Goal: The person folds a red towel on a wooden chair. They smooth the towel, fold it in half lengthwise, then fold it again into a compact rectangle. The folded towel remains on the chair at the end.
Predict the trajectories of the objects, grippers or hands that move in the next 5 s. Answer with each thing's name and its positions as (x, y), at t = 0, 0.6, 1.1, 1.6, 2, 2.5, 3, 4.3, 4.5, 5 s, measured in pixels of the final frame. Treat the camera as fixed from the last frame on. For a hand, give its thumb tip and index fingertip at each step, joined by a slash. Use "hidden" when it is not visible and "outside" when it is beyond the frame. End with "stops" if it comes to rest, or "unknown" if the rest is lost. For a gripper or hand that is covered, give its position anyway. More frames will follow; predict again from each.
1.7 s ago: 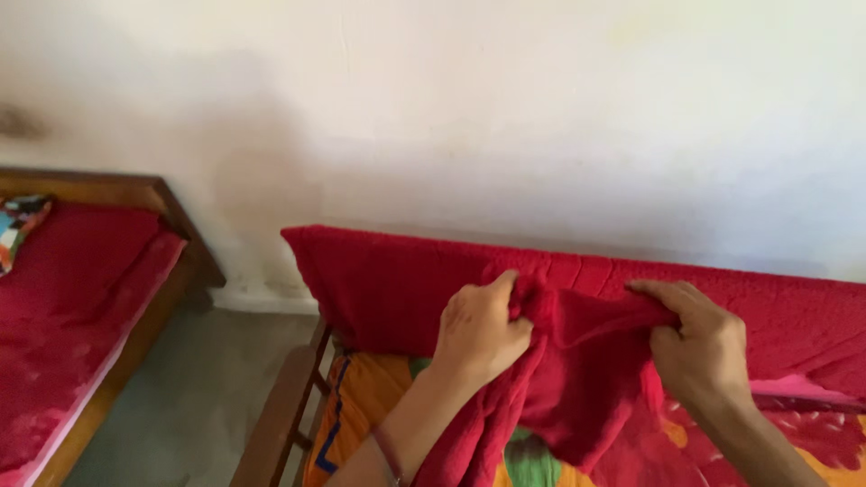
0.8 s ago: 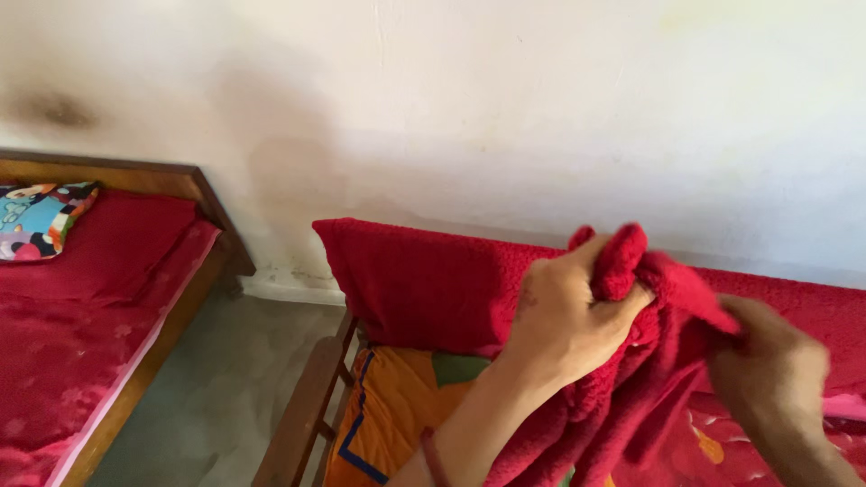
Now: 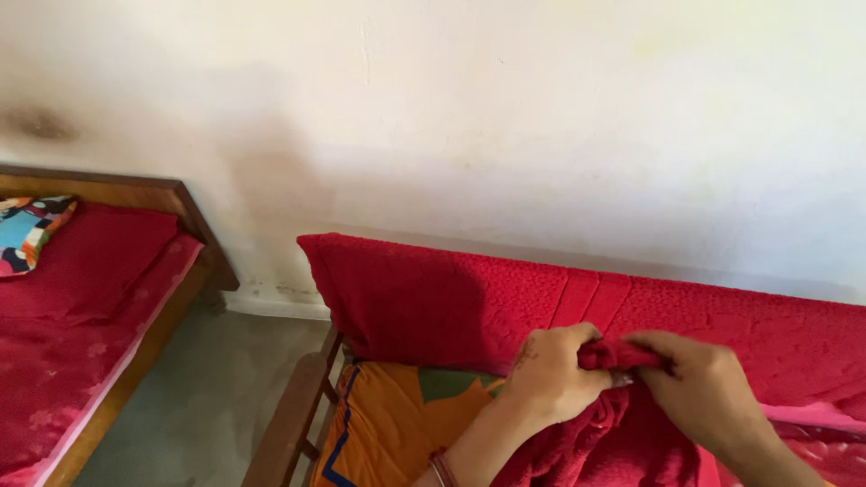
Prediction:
red textured towel: (616, 433) (615, 384) (687, 404) (772, 400) (731, 432) (724, 457) outside outside outside (489, 484)
left hand: (624, 379)/(599, 352) (631, 342)/(610, 325) (784, 368)/(746, 292) (732, 374)/(722, 325) (726, 475)/(698, 338) (548, 462)/(546, 451) outside/(750, 445) (620, 449)/(618, 411) outside (461, 414)/(435, 403)
right hand: (636, 361)/(625, 337) (718, 338)/(689, 297) (712, 369)/(713, 334) (771, 366)/(797, 338) (747, 412)/(747, 363) (812, 433)/(807, 376) (752, 467)/(742, 393) (656, 437)/(645, 397) (641, 460)/(624, 417) (517, 422)/(511, 398)

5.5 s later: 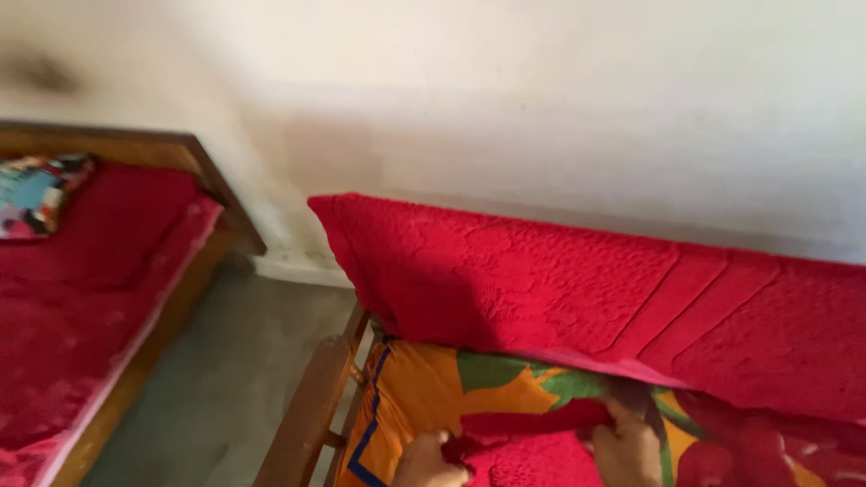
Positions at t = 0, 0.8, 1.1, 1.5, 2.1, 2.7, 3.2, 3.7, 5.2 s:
red textured towel: (528, 453) (473, 399) (474, 413) (488, 412) (518, 404) (505, 407) (530, 405) (508, 401) (525, 414)
left hand: (455, 463)/(448, 436) (403, 385)/(396, 366) (408, 381)/(402, 369) (455, 417)/(451, 412) (423, 359)/(421, 366) (471, 430)/(470, 405) (474, 414)/(473, 378) (469, 410)/(468, 392) (452, 424)/(451, 387)
right hand: (597, 427)/(586, 403) (501, 402)/(511, 373) (515, 416)/(519, 399) (483, 417)/(489, 392) (457, 356)/(462, 334) (501, 446)/(502, 416) (605, 385)/(611, 391) (504, 423)/(518, 398) (464, 428)/(469, 401)

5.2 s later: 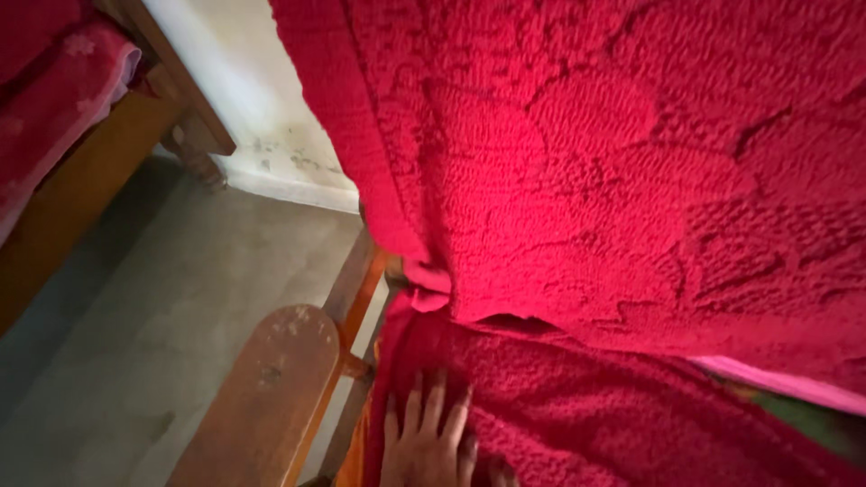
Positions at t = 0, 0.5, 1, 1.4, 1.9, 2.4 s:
red textured towel: (582, 419) (598, 442) (603, 446) (608, 457) outside outside
left hand: (471, 442)/(465, 387) outside/(461, 420) (459, 471)/(455, 408) (461, 468)/(457, 403) (463, 472)/(466, 402) outside
right hand: (490, 446)/(495, 406) (473, 483)/(478, 436) (468, 472)/(477, 423) (468, 471)/(484, 423) outside unknown

